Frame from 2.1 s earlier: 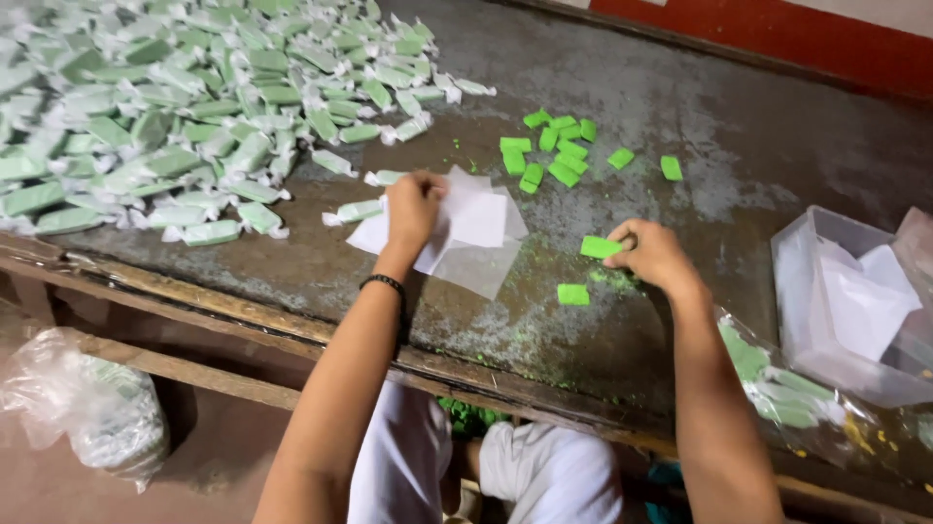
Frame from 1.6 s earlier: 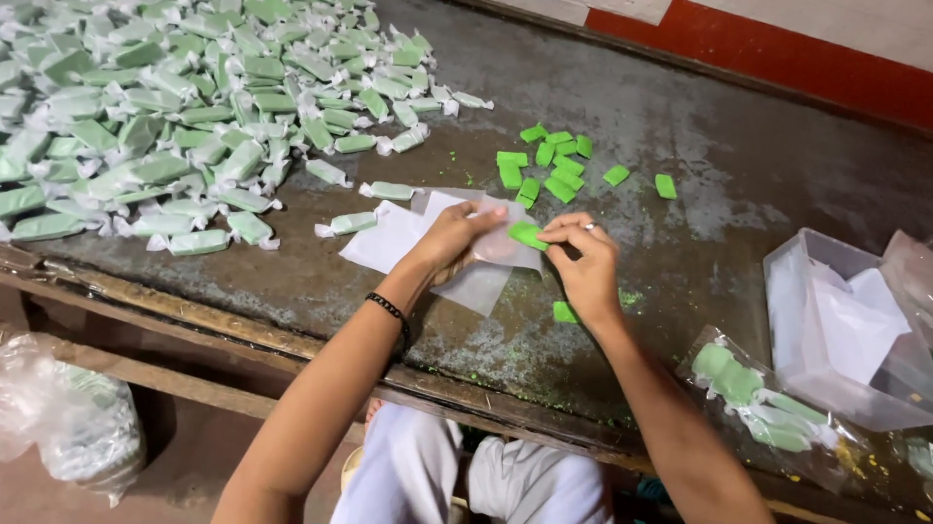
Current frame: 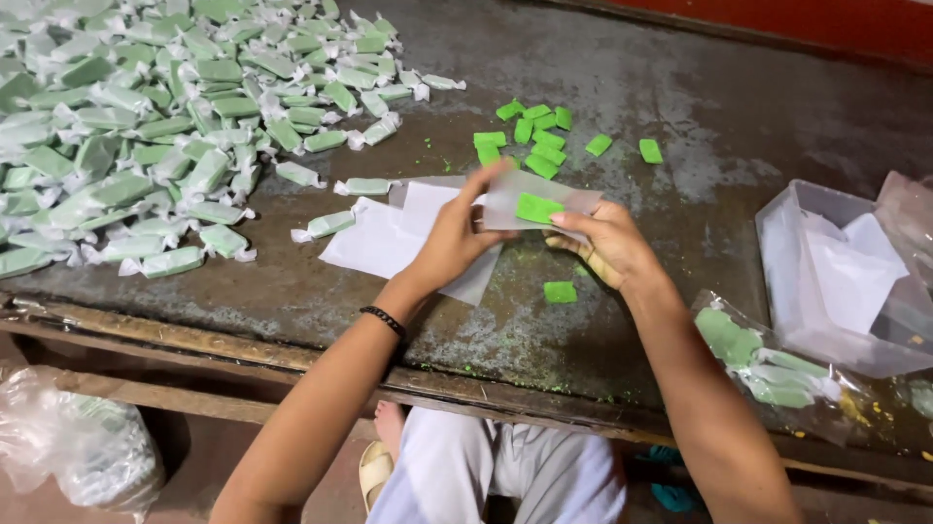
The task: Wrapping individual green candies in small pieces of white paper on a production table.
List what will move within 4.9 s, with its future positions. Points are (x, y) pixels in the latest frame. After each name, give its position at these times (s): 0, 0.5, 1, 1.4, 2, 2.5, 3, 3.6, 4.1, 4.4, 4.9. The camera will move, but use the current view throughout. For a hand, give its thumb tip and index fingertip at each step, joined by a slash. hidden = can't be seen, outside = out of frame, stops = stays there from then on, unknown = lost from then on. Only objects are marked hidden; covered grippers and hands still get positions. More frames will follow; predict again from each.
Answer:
green candy: (539, 210) (515, 227) (527, 216) (537, 212) hidden hidden hidden hidden hidden hidden hidden
green candy: (508, 168) (508, 168) (508, 168) (508, 168) (508, 168) (530, 202) (602, 243) (528, 219) (527, 220) (529, 220) (535, 223)
translucent white wrapping paper: (539, 205) (518, 215) (527, 214) (537, 212) hidden hidden hidden hidden hidden hidden hidden
translucent white wrapping paper: hidden hidden hidden hidden hidden (431, 206) (429, 187) (521, 217) (526, 220) (531, 223) (532, 229)
left hand: (519, 230)/(508, 149) (519, 221)/(508, 190) (517, 225)/(516, 205) (519, 217)/(511, 231) (409, 145)/(391, 130) (415, 203)/(384, 187) (406, 182)/(403, 161) (515, 220)/(502, 189) (519, 219)/(510, 192) (522, 222)/(514, 192) (497, 208)/(502, 179)
right hand: (552, 218)/(556, 206) (528, 227)/(544, 172) (544, 207)/(545, 202) (564, 195)/(572, 203) (557, 192)/(549, 190) (540, 214)/(532, 194) (601, 261)/(604, 238) (537, 226)/(570, 187) (547, 224)/(559, 239) (543, 228)/(547, 234) (545, 238)/(549, 217)

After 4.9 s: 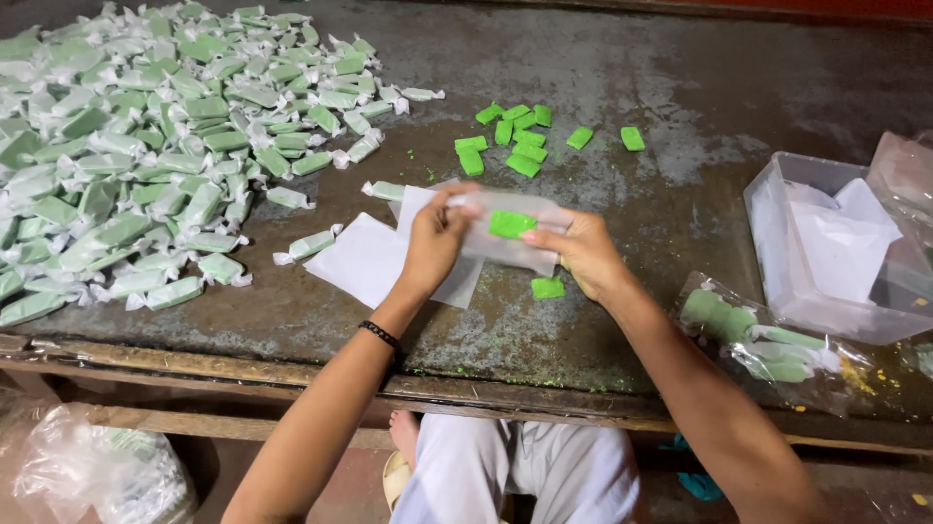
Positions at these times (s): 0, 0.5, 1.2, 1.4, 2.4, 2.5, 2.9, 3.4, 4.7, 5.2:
green candy: (512, 224) (509, 228) (510, 240) (520, 247) (541, 243) (548, 250) hidden hidden hidden hidden
green candy: (556, 231) (556, 231) (556, 231) (556, 231) (556, 231) (556, 231) (563, 233) (557, 249) (506, 229) (518, 229)
translucent white wrapping paper: (512, 230) (506, 216) (513, 227) (520, 244) (544, 242) (550, 249) hidden hidden hidden hidden
translucent white wrapping paper: hidden hidden hidden hidden hidden hidden (442, 214) (436, 218) (500, 225) (526, 233)
left hand: (474, 213)/(477, 185) (502, 228)/(490, 225) (514, 232)/(509, 216) (516, 236)/(513, 227) (530, 267)/(512, 263) (541, 270)/(532, 272) (410, 218)/(393, 212) (393, 212)/(397, 213) (501, 229)/(485, 206) (491, 222)/(491, 205)
right hand: (524, 239)/(528, 217) (533, 222)/(520, 208) (523, 240)/(539, 186) (531, 233)/(527, 225) (555, 221)/(573, 220) (559, 234)/(570, 225) (562, 242)/(575, 219) (575, 242)/(555, 240) (513, 234)/(555, 189) (527, 234)/(535, 218)

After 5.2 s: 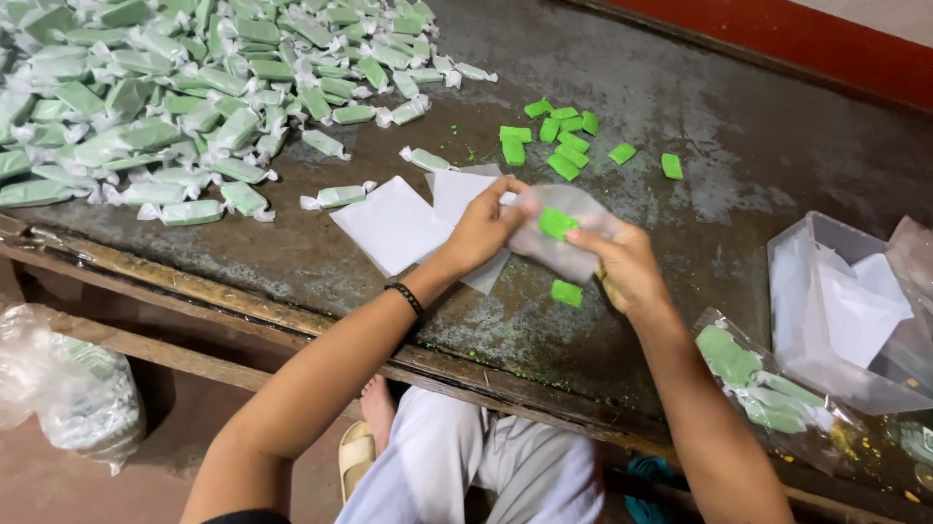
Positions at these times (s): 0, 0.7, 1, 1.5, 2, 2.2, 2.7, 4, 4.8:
green candy: (557, 224) (554, 235) (557, 234) (569, 237) (549, 224) (559, 244) (567, 241) hidden hidden
green candy: (566, 293) (566, 293) (566, 293) (566, 293) (566, 293) (566, 293) (566, 293) (566, 293) (582, 225)
translucent white wrapping paper: (561, 230) (561, 235) (563, 233) (581, 234) (562, 209) (555, 227) (567, 240) hidden hidden
left hand: (533, 211)/(535, 195) (549, 231)/(543, 185) (552, 227)/(546, 186) (565, 259)/(560, 244) (548, 221)/(536, 217) (565, 239)/(556, 195) (562, 249)/(557, 238) (462, 149)/(433, 139) (444, 159)/(439, 159)
right hand: (564, 232)/(573, 217) (568, 238)/(572, 226) (570, 240)/(573, 232) (571, 240)/(575, 232) (582, 241)/(592, 194) (569, 240)/(587, 192) (569, 251)/(571, 232) (574, 249)/(575, 238) (578, 239)/(585, 224)

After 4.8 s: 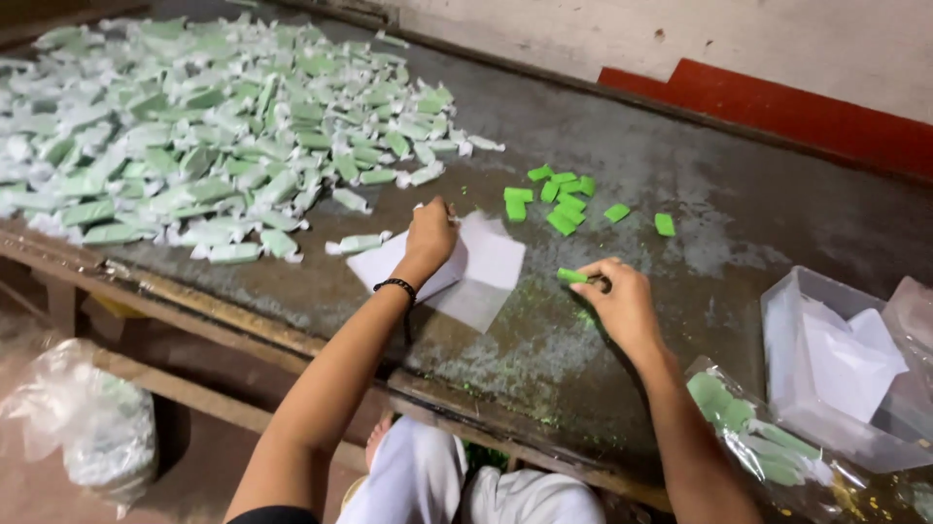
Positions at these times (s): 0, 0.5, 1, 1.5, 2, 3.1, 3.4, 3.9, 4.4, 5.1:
green candy: (573, 277) (575, 283) (578, 282) (578, 282) (582, 282) (564, 316) stops
green candy: (515, 210) (515, 210) (515, 210) (515, 210) (515, 210) (528, 211) (520, 255) (541, 250) (541, 248) (543, 256)
translucent white wrapping paper: hidden hidden hidden hidden (449, 233) (469, 204) (520, 250) (540, 242) (544, 253) (547, 257)
left hand: (452, 218)/(448, 218) (462, 246)/(456, 245) (450, 235)/(438, 227) (453, 248)/(434, 234) (437, 219)/(438, 225) (454, 191)/(458, 191) (518, 241)/(523, 240) (536, 238)/(531, 230) (545, 251)/(543, 234) (544, 256)/(545, 244)
right hand: (571, 290)/(576, 275) (578, 298)/(581, 286) (583, 295)/(585, 284) (586, 292)/(588, 280) (592, 293)/(594, 282) (532, 217)/(547, 211) (536, 264)/(539, 249) (549, 256)/(555, 251) (564, 251)/(564, 258) (552, 262)/(559, 251)

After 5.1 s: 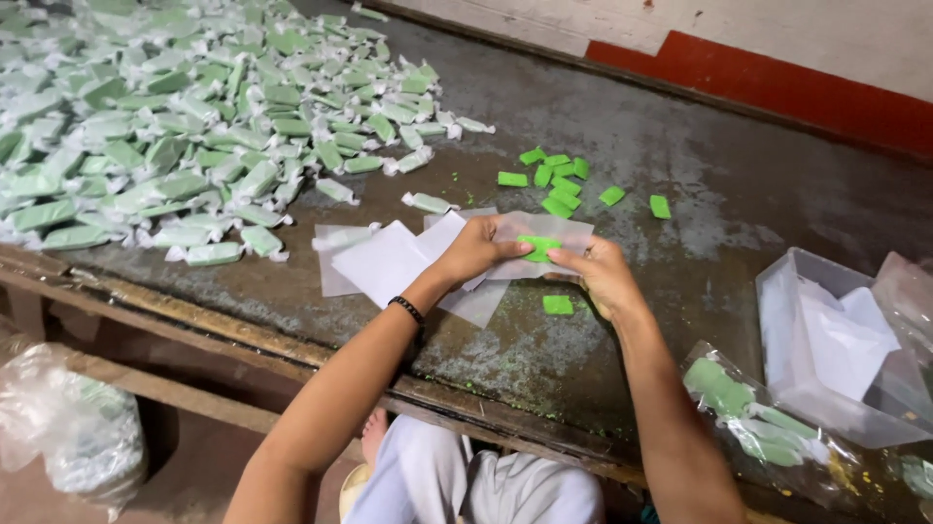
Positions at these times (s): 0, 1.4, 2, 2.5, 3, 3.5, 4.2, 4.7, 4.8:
green candy: (538, 249) (531, 245) (551, 245) (551, 241) (560, 269) hidden hidden hidden hidden
green candy: (557, 208) (557, 208) (557, 208) (557, 208) (557, 208) (557, 208) (550, 231) (517, 224) (516, 222)
translucent white wrapping paper: (539, 246) (535, 231) (549, 245) (549, 242) (558, 271) hidden hidden hidden hidden
translucent white wrapping paper: hidden hidden hidden hidden hidden (476, 244) (469, 219) (509, 212) (506, 216)
left hand: (537, 246)/(537, 233) (531, 231)/(491, 165) (543, 253)/(540, 242) (543, 252)/(552, 223) (550, 285)/(536, 282) (444, 238)/(428, 215) (440, 203)/(442, 203) (517, 219)/(507, 203) (514, 213)/(505, 204)
right hand: (545, 251)/(551, 239) (542, 238)/(579, 203) (548, 251)/(559, 238) (566, 240)/(574, 240) (568, 261)/(579, 255) (553, 231)/(559, 210) (553, 246)/(559, 235) (518, 238)/(530, 203) (520, 232)/(560, 196)

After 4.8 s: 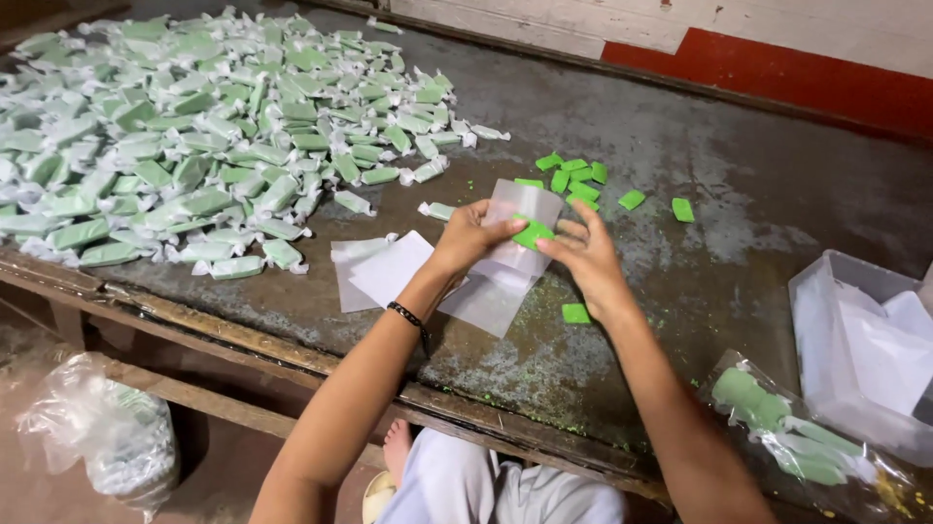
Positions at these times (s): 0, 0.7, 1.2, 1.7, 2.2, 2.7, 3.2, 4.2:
green candy: (531, 231) (541, 237) (538, 240) (540, 243) (564, 229) (527, 238) (557, 255) (573, 241)
translucent white wrapping paper: (520, 226) (539, 236) (542, 243) (544, 245) (566, 228) (535, 228) (552, 256) (571, 243)
left hand: (529, 223)/(519, 214) (545, 236)/(535, 217) (538, 235)/(536, 215) (540, 249)/(535, 227) (554, 267)/(558, 199) (537, 237)/(529, 221) (554, 275)/(560, 242) (548, 256)/(547, 269)
right hand: (535, 242)/(576, 204) (556, 231)/(563, 232) (544, 247)/(553, 249) (552, 249)/(555, 237) (575, 232)/(573, 225) (577, 247)/(576, 218) (565, 245)/(567, 242) (597, 229)/(604, 231)

